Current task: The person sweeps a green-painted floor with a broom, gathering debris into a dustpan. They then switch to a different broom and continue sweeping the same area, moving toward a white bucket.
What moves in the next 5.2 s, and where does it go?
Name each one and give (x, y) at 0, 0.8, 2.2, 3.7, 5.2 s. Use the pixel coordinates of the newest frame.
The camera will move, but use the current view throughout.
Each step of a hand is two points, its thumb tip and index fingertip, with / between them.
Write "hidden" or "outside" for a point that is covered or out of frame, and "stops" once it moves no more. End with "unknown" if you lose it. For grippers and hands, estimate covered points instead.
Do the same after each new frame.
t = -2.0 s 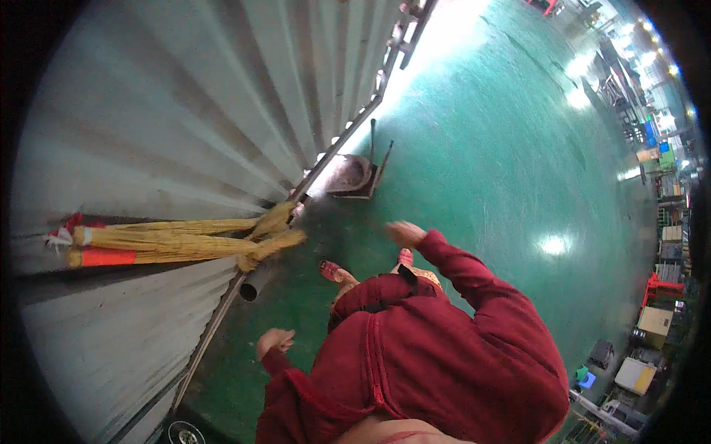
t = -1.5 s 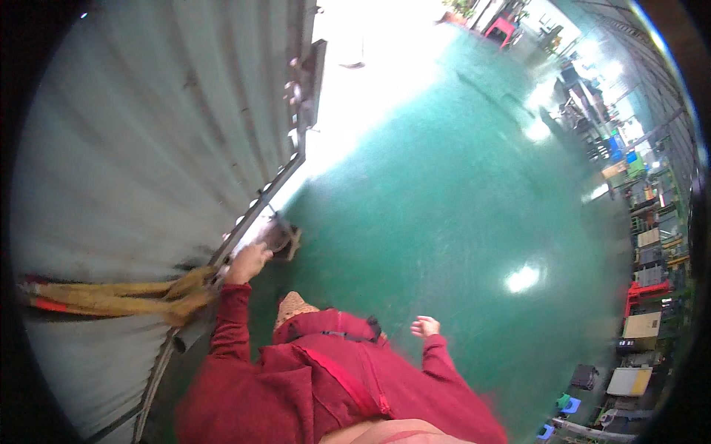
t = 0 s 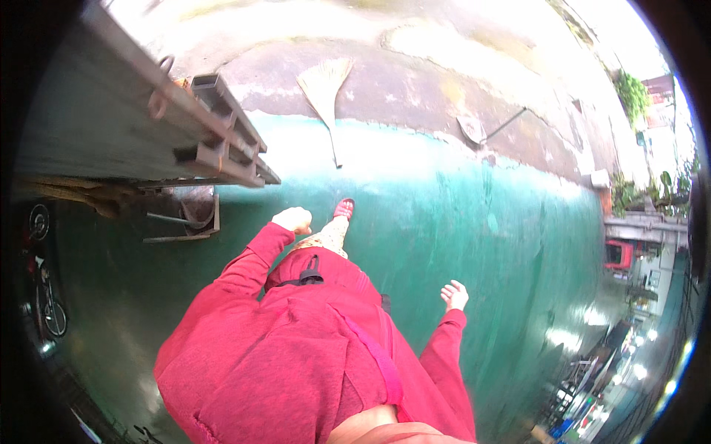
straw stick broom: (328, 109) (328, 109) (321, 109) (340, 67) (285, 35)
left hand: (311, 229)/(305, 224) (337, 159)/(334, 155) (336, 143)/(323, 139) (364, 84)/(364, 87) (302, 31)/(298, 38)
right hand: (453, 287)/(452, 281) (486, 136)/(481, 134) (415, 85)/(405, 72) (412, 51)/(409, 53) outside

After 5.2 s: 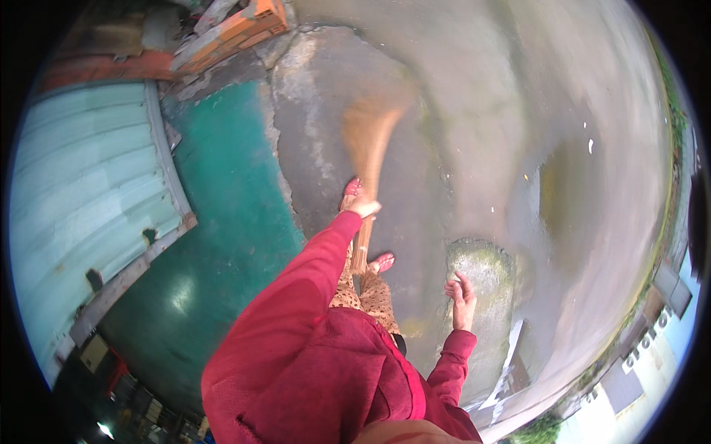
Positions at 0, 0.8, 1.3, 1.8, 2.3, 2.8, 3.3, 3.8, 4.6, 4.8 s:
straw stick broom: (372, 166) (441, 248) (456, 392) (370, 380) (440, 374) (369, 371) (391, 374) (383, 368) (471, 353) (503, 362)
left hand: (377, 206)/(370, 194) (425, 267)/(420, 261) (455, 381)/(456, 376) (375, 378)/(375, 375) (439, 371)/(440, 368) (359, 357)/(359, 354) (372, 362)/(372, 361) (375, 365)/(375, 362) (461, 347)/(462, 342) (478, 357)/(488, 349)
right hand: (455, 286)/(456, 276) (348, 410)/(336, 398) (309, 383)/(298, 366) (391, 407)/(391, 397) (423, 396)/(412, 382) (380, 386)/(378, 383) (384, 383)/(382, 379) (386, 362)/(376, 356) (475, 358)/(474, 356) (478, 377)/(476, 376)

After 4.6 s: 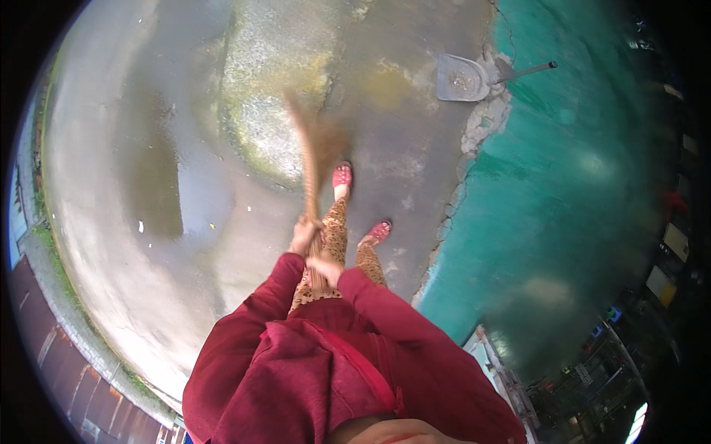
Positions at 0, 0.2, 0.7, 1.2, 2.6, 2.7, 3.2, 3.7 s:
straw stick broom: (310, 178) (246, 149) (355, 95) outside outside outside outside outside
left hand: (325, 226)/(322, 218) (299, 186)/(278, 179) (353, 137)/(352, 131) (397, 42)/(376, 26) outside outside outside outside
right hand: (311, 260)/(312, 260) (307, 232)/(310, 231) (323, 160)/(322, 164) (373, 68)/(376, 71) outside outside outside outside

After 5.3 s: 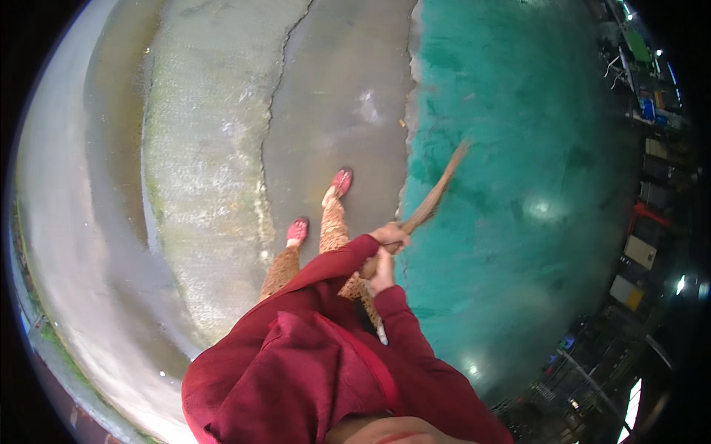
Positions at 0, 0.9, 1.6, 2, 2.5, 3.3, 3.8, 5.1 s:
straw stick broom: (428, 205) (390, 114) (404, 104) (416, 103) (398, 90) (407, 65) (387, 60) outside
left hand: (403, 242)/(405, 232) (401, 176)/(384, 157) (399, 150)/(387, 134) (410, 152)/(400, 141) (394, 134)/(382, 123) (406, 101)/(397, 94) (384, 103)/(374, 95) outside
right hand: (377, 247)/(370, 249) (395, 197)/(395, 202) (385, 153)/(385, 157) (396, 156)/(396, 163) (382, 136)/(381, 141) (386, 108)/(387, 112) (358, 110)/(353, 116) outside

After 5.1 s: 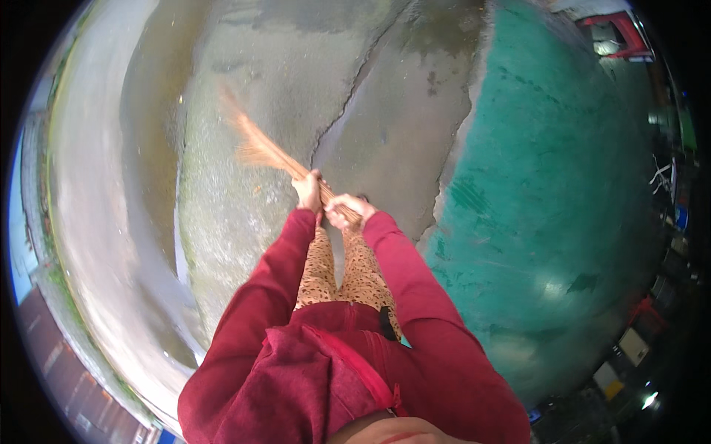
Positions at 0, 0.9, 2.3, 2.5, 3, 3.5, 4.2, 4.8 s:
straw stick broom: (283, 161) (369, 65) (499, 16) (510, 25) outside outside outside outside
left hand: (319, 178)/(311, 178) (372, 97)/(371, 99) (506, 51)/(502, 52) (506, 46)/(503, 49) outside (499, 5)/(498, 8) (521, 11)/(520, 13) outside
right hand: (327, 213)/(331, 215) (350, 109)/(352, 113) (489, 40)/(488, 43) (483, 33)/(483, 35) outside outside (514, 17)/(520, 21) outside

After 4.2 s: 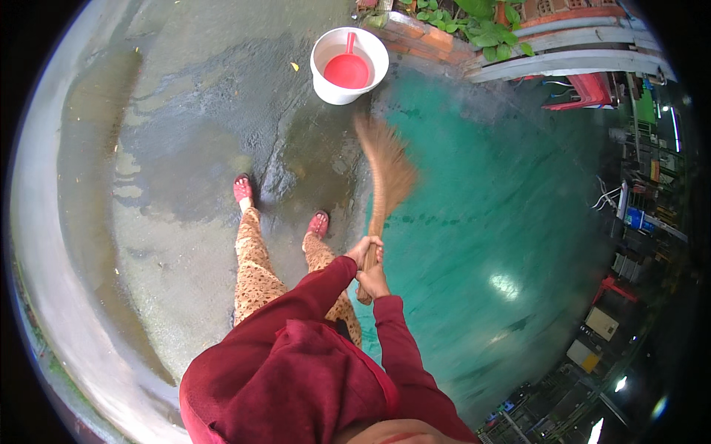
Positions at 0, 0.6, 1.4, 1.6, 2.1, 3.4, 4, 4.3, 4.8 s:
straw stick broom: (380, 200) (319, 173) (176, 122) (193, 103) (219, 50) outside outside outside outside
left hand: (379, 245)/(379, 245) (337, 232)/(336, 235) (195, 162)/(185, 152) (214, 147)/(201, 135) (249, 92)/(229, 85) outside outside outside outside
right hand: (361, 276)/(376, 261) (317, 268)/(320, 260) (175, 190)/(178, 192) (186, 179)/(189, 181) (230, 112)/(233, 112) outside outside outside outside

